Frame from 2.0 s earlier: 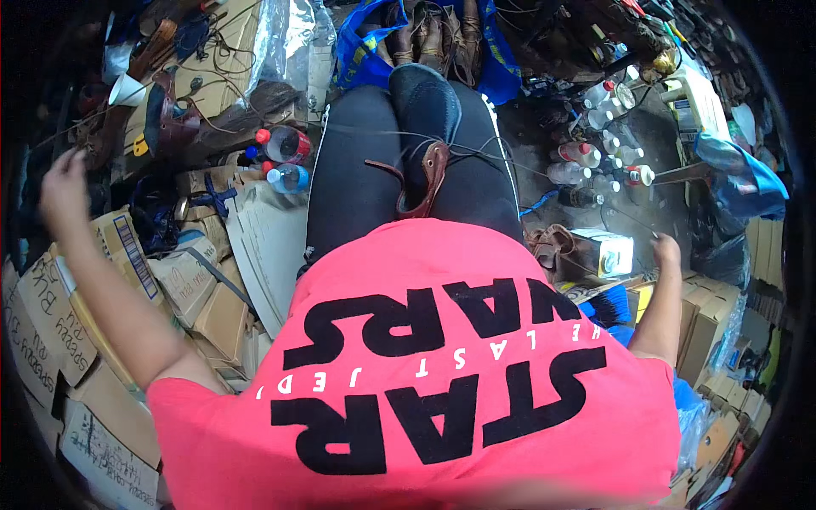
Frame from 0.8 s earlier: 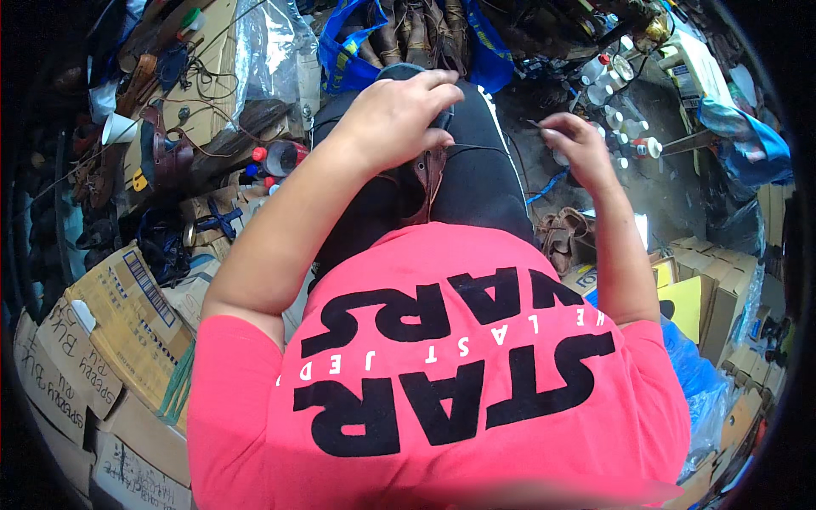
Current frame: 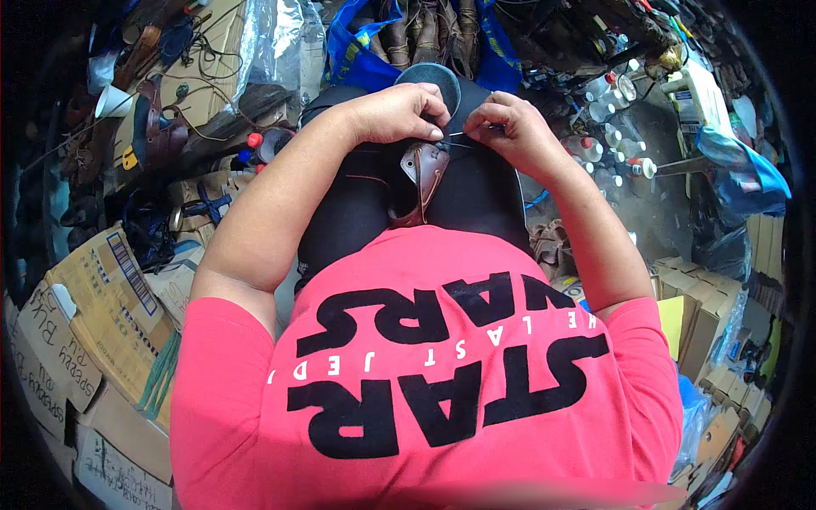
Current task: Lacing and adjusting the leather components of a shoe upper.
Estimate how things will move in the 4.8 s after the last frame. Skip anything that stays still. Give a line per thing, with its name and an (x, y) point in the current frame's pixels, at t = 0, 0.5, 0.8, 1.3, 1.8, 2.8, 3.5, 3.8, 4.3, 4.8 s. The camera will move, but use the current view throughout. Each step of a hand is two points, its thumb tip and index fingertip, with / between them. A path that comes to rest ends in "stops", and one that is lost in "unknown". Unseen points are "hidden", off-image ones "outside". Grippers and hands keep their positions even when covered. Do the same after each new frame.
black and brown leather shoe upper: (426, 149) (429, 149) (431, 148) (429, 151) (424, 145) (426, 145) (422, 121) (437, 152) (429, 164) (434, 154)
long dark stitching thread: (462, 145) (450, 145) (447, 147) (447, 147) (446, 148) (453, 147) (466, 148) (466, 148) (456, 149) (468, 166)
left hand: (438, 140)/(438, 133) (438, 138)/(438, 132) (433, 141)/(445, 136) (425, 124)/(444, 117) (399, 133)/(406, 84) (269, 98)/(268, 126) (435, 207)/(415, 139) (429, 201)/(431, 155) (452, 131)/(453, 99) (462, 137)/(458, 105)
right hand: (479, 134)/(472, 128) (469, 149)/(461, 141) (470, 151)/(457, 145) (452, 144)/(445, 140) (452, 131)/(452, 133) (557, 110)/(556, 145) (448, 123)/(446, 68) (456, 130)/(476, 128) (462, 137)/(477, 130) (485, 189)/(510, 191)

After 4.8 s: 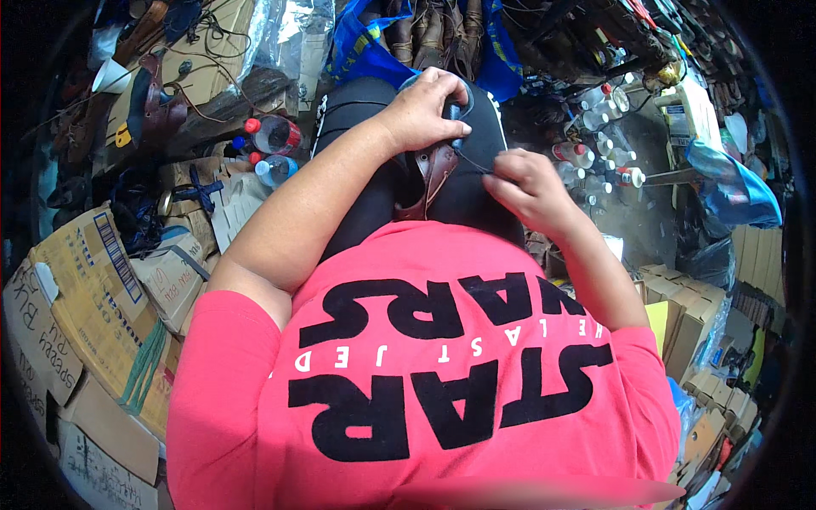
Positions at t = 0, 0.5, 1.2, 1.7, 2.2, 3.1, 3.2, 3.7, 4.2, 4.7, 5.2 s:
long dark stitching thread: (472, 162) (465, 153) (459, 150) (468, 152) (461, 151) (435, 127) (432, 127) (449, 144) (454, 147) stops
steel sewing needle: hidden (464, 147) hidden hidden (444, 141) (443, 143) (444, 142) hidden hidden hidden hidden
left hand: (465, 134)/(462, 103) (447, 132)/(458, 122) (445, 135)/(460, 126) (449, 136)/(467, 124) (376, 128)/(380, 107) (406, 145)/(418, 137) (408, 139)/(425, 133) (412, 140)/(430, 137) (418, 134)/(435, 132) (403, 145)/(429, 139) (416, 140)/(433, 133)
right hand: (487, 185)/(511, 188) (489, 163)/(478, 150) (482, 164)/(471, 149) (489, 155)/(471, 141) (474, 156)/(468, 146) (479, 170)/(464, 152) (484, 163)/(464, 150) (486, 157)/(463, 144) (479, 154)/(461, 143) (473, 158)/(461, 142) (469, 157)/(459, 137)

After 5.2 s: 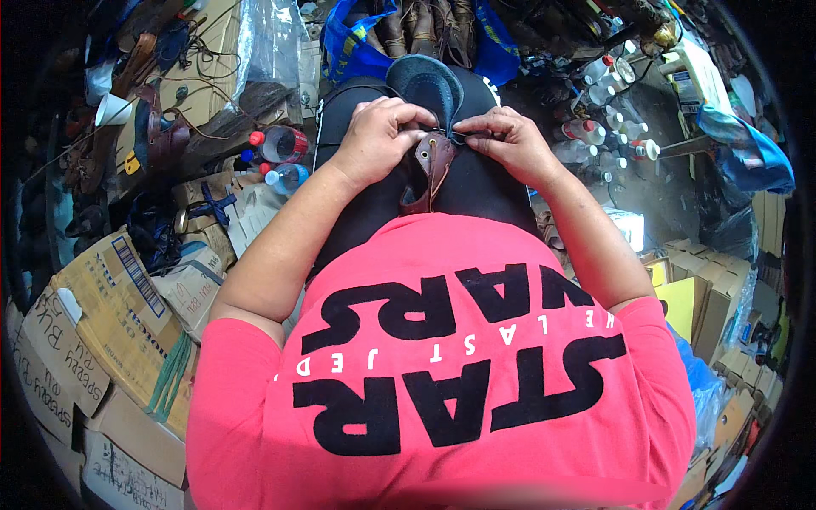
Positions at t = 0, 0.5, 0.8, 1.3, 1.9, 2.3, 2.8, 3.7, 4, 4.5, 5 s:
long dark stitching thread: (455, 140) (452, 141) (459, 143) (475, 125) (454, 133) (459, 132) (464, 136) (460, 133) (471, 121) (460, 125) (456, 129)
left hand: (415, 133)/(431, 124) (425, 130)/(426, 123) (420, 129)/(424, 124) (413, 129)/(429, 123) (350, 138)/(361, 132) (218, 76)/(239, 90) (88, 167)/(83, 164) (193, 141)/(189, 140) (437, 126)/(447, 83) (442, 127)/(444, 111) (442, 125)/(444, 114)
right hand: (470, 144)/(457, 126) (465, 138)/(471, 133) (478, 138)/(485, 135) (516, 97)/(518, 91) (500, 132)/(493, 128) (581, 44)/(563, 56) (660, 210)/(661, 200) (588, 161)/(589, 156) (575, 146)/(570, 136) (489, 115)/(482, 107) (471, 122)/(463, 117)

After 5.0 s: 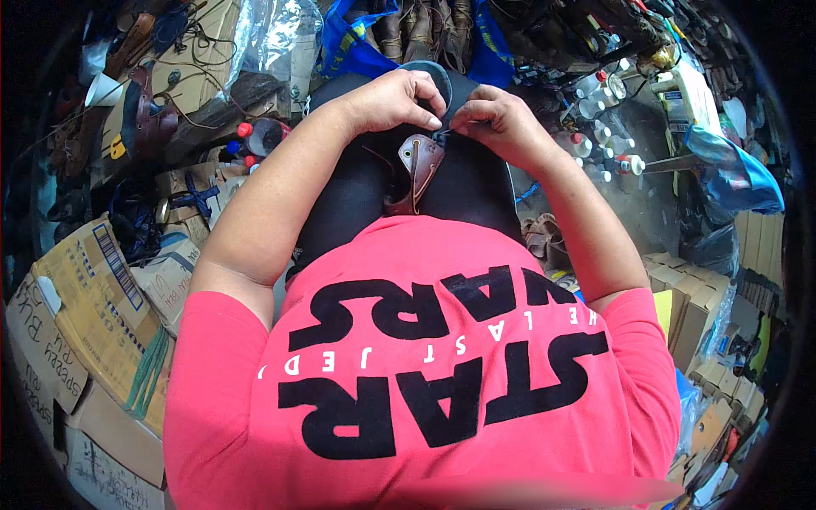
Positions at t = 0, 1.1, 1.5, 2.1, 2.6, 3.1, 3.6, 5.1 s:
long dark stitching thread: (446, 134) (446, 136) (445, 138) (444, 141) (444, 137) (447, 145) (462, 145) (464, 158)
left hand: (435, 129)/(438, 119) (426, 135)/(446, 128) (420, 122)/(441, 111) (402, 117)/(413, 73) (286, 78)/(314, 80) (292, 80)/(291, 116) (243, 148)/(241, 123) (456, 124)/(454, 89)
right hand: (464, 129)/(456, 123) (465, 148)/(453, 141) (448, 142)/(447, 139) (448, 136)/(449, 128) (507, 89)/(506, 92) (539, 98)/(537, 125) (558, 153)/(562, 125) (475, 169)/(492, 168)

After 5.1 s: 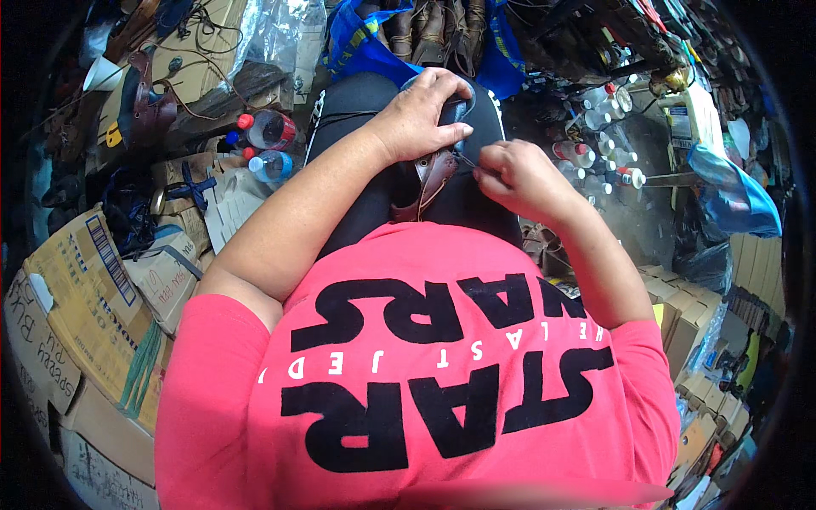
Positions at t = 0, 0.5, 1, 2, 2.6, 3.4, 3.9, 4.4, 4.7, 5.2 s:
long dark stitching thread: (468, 162) (462, 151) (457, 148) (459, 152) (450, 145) (460, 154) (453, 147) (452, 147) (453, 151) (459, 171)
steel sewing needle: hidden (462, 143) (452, 141) (434, 138) (437, 138) hidden hidden hidden hidden hidden
steel sewing needle: hidden hidden hidden hidden (432, 132) hidden hidden hidden hidden (474, 141)
left hand: (464, 129)/(464, 94) (447, 122)/(456, 104) (445, 126)/(458, 116) (422, 103)/(440, 80) (399, 138)/(417, 129) (409, 136)/(425, 132) (411, 146)/(422, 140) (416, 136)/(425, 126) (426, 137)/(426, 131) (422, 131)/(424, 128)
right hand: (482, 178)/(499, 178) (489, 161)/(477, 146) (478, 156)/(468, 143) (465, 149)/(461, 137) (477, 150)/(460, 138) (477, 147)/(458, 137) (476, 152)/(459, 139) (464, 148)/(457, 131) (457, 141)/(461, 136) (501, 160)/(504, 158)

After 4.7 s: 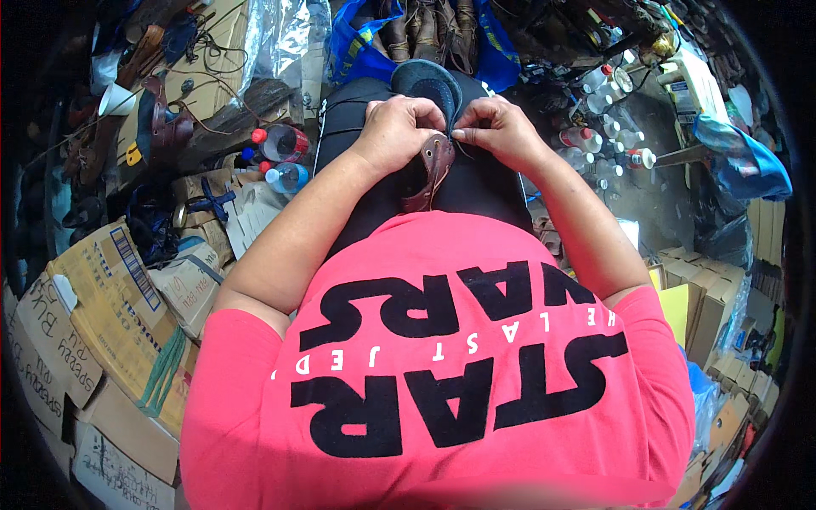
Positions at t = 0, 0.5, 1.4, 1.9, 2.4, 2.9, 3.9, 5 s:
long dark stitching thread: (462, 149) (471, 165) (446, 135) (462, 135) (466, 133) (468, 140) (474, 148) (448, 136)
steel sewing needle: hidden (475, 132) (548, 112) (580, 105) (524, 140) hidden hidden hidden
left hand: (430, 134)/(430, 128) (425, 128)/(427, 124) (413, 133)/(418, 128) (241, 147)/(244, 147) (247, 143)/(243, 142) (309, 131)/(310, 103) (402, 119)/(401, 76) (438, 133)/(445, 127)
right hand: (459, 135)/(463, 129) (504, 148)/(507, 146) (470, 129)/(472, 121) (569, 117)/(567, 119) (562, 144)/(555, 141) (562, 159)/(564, 138) (557, 133)/(550, 127) (472, 143)/(459, 136)

